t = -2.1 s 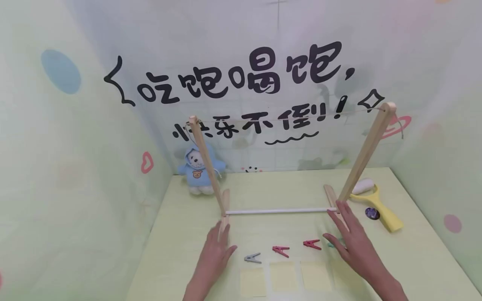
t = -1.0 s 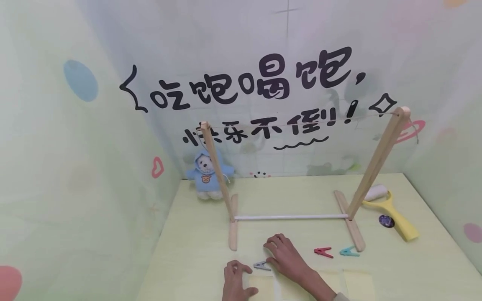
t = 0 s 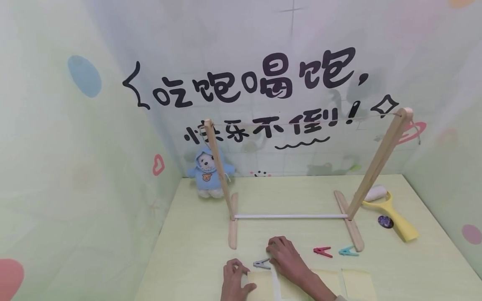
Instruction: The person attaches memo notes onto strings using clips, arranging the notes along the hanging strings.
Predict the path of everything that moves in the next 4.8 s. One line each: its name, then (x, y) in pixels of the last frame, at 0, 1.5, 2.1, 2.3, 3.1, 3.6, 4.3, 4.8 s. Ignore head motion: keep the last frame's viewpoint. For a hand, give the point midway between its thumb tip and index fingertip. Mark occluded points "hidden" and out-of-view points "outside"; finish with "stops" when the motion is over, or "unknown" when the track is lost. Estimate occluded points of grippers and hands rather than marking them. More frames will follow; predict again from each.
gray clothespin: (262, 263) (273, 251) (285, 190) (281, 170) (271, 115) (265, 120) (256, 124) (258, 129)
yellow memo note: (261, 286) (257, 280) (257, 217) (257, 191) (260, 147) (260, 140) stops
left hand: (255, 282) (252, 274) (249, 211) (249, 187) (252, 142) (251, 134) (249, 136) (250, 139)
right hand: (270, 259) (271, 248) (289, 191) (286, 170) (273, 109) (267, 114) (257, 121) (268, 123)

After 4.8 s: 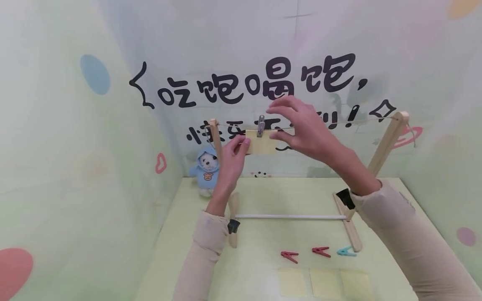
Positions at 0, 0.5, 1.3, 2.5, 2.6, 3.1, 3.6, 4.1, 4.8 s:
red clothespin: (289, 256) (289, 256) (289, 256) (289, 256) (289, 256) (289, 256) (294, 252) (306, 239) (326, 200)
yellow memo note: (261, 142) (264, 132) stops
yellow memo note: (292, 283) (292, 283) (292, 283) (292, 283) (292, 283) (292, 283) (292, 281) (293, 269) (289, 202)
left hand: (253, 139) (254, 150) (282, 261) (286, 276) (286, 277) (285, 278) (284, 276) (283, 266) (279, 200)
right hand: (272, 124) (313, 180) (328, 243) (297, 253) (296, 257) (299, 262) (300, 255) (307, 235) (330, 201)

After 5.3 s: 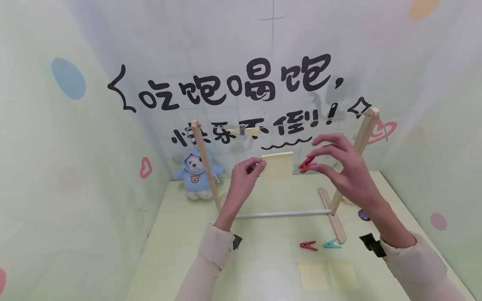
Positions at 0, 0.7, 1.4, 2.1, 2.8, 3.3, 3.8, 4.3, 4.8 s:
red clothespin: (307, 164) (291, 119) (283, 123) (280, 126) stops
yellow memo note: (278, 166) (280, 145) (280, 141) (279, 143) (279, 144) (276, 139) stops
left hand: (267, 163) (269, 142) (270, 137) (269, 139) (268, 146) (277, 195) (300, 254) (305, 264) (304, 266)
right hand: (312, 165) (294, 115) (286, 118) (283, 120) (317, 164) (332, 188) (335, 224) (324, 231) (316, 245)

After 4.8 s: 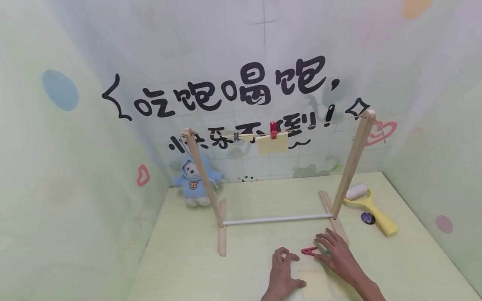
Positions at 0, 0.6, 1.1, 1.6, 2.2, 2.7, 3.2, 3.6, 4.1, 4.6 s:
red clothespin: (309, 251) (309, 251) (309, 251) (310, 251) (312, 247) (318, 242) (322, 214) (326, 185) (320, 148) (315, 125)
yellow memo note: (314, 283) (314, 283) (314, 283) (312, 280) (311, 277) (307, 268) (304, 240) (305, 204) (306, 168) (306, 152)
left hand: (305, 274) (305, 278) (304, 280) (303, 277) (301, 275) (298, 266) (296, 236) (296, 201) (296, 166) (295, 149)
right hand: (317, 251) (318, 255) (318, 255) (318, 254) (318, 249) (319, 242) (327, 217) (331, 187) (327, 148) (321, 120)

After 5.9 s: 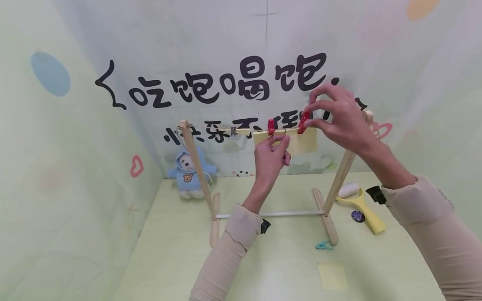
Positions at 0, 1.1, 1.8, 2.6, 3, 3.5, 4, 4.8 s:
left hand: (293, 137) (293, 140) (293, 161) (322, 261) (327, 268) (327, 272) (325, 274) (322, 272)
right hand: (307, 119) (350, 157) (358, 202) (350, 221) (341, 230) (333, 245) stops

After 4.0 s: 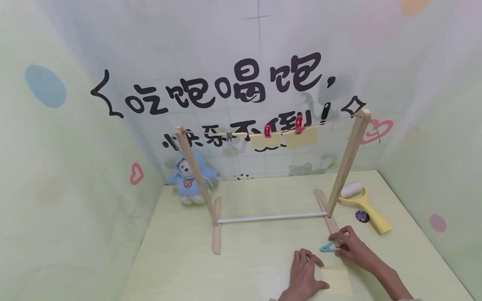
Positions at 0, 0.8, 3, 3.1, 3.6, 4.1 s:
turquoise clothespin: (328, 247) (328, 247) (340, 225) (342, 214) (354, 184) (355, 141)
yellow memo note: (337, 280) (333, 277) (323, 252) (321, 242) (317, 195) (327, 153)
left hand: (329, 277) (325, 275) (318, 253) (315, 243) (308, 193) (316, 151)
right hand: (335, 249) (336, 248) (347, 224) (349, 213) (361, 183) (362, 136)

